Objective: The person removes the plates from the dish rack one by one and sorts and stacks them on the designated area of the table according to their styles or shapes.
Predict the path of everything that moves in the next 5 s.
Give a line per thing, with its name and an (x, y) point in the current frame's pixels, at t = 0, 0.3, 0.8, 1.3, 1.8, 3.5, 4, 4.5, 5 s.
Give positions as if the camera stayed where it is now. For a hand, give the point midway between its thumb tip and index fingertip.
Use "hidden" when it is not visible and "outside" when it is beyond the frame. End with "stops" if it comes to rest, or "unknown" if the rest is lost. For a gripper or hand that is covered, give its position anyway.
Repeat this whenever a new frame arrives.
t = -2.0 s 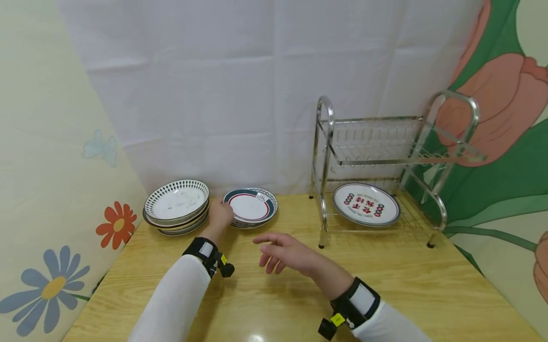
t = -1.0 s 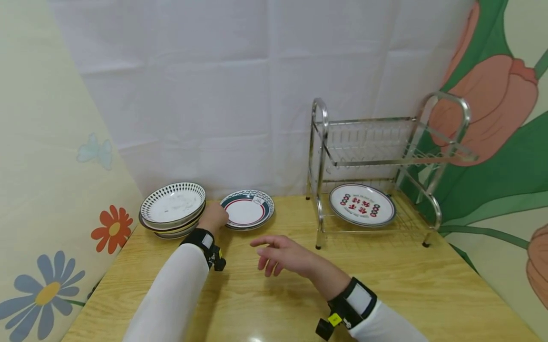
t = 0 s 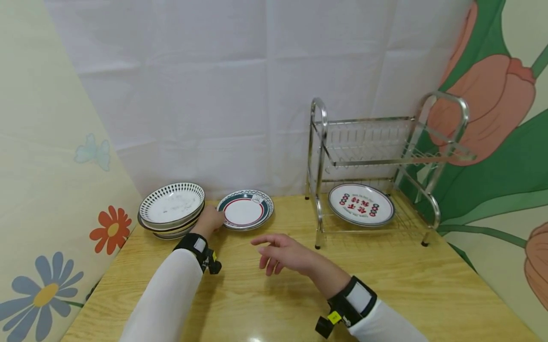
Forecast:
white plate with red Chinese characters: (361, 204) (361, 204) (361, 204) (361, 204) (360, 204) (365, 201) (366, 191) (367, 198) (330, 209)
left hand: (231, 215) (231, 205) (245, 202) (251, 211) (252, 218) (250, 221) (248, 220) (248, 220) (253, 218)
right hand: (266, 247) (278, 230) (337, 191) unknown

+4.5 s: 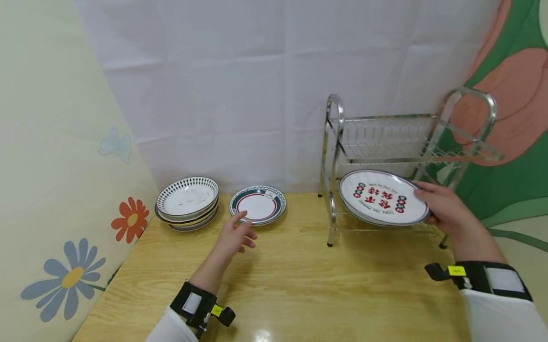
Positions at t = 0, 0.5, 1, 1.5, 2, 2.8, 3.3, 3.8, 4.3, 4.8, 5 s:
white plate with red Chinese characters: (384, 198) (345, 207) (286, 204) (271, 205) (272, 206) (270, 189) (263, 177) (258, 193) (256, 201) stops
left hand: (261, 215) (265, 214) (253, 199) (248, 202) (251, 205) (249, 191) (245, 180) (243, 195) (241, 201) (240, 206) (239, 206)
right hand: (425, 185) (378, 186) (329, 183) (317, 189) (317, 190) (314, 187) (290, 208) (275, 228) (270, 236) stops

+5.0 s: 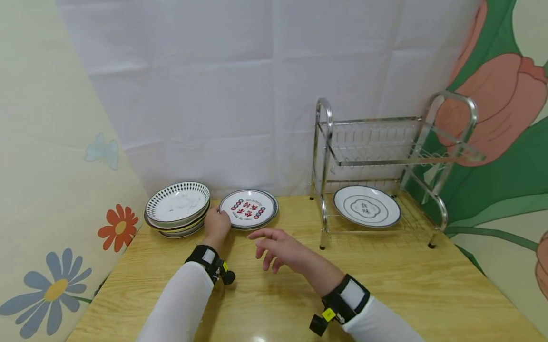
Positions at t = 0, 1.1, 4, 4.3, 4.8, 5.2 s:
blue-rimmed plate with black flower emblem: (366, 206) (366, 206) hidden hidden (370, 194) (357, 199)
left hand: (231, 210) (231, 207) (257, 222) stops

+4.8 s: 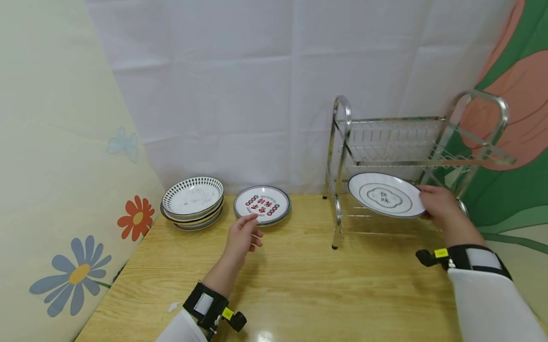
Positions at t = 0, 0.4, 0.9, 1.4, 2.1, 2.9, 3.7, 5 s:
blue-rimmed plate with black flower emblem: (386, 195) (373, 200) (350, 209) (298, 210) (284, 211) (282, 207) (267, 179) (262, 199)
left hand: (267, 218) (269, 216) (270, 210) (260, 199) (258, 203) (253, 199) (245, 180) (246, 199)

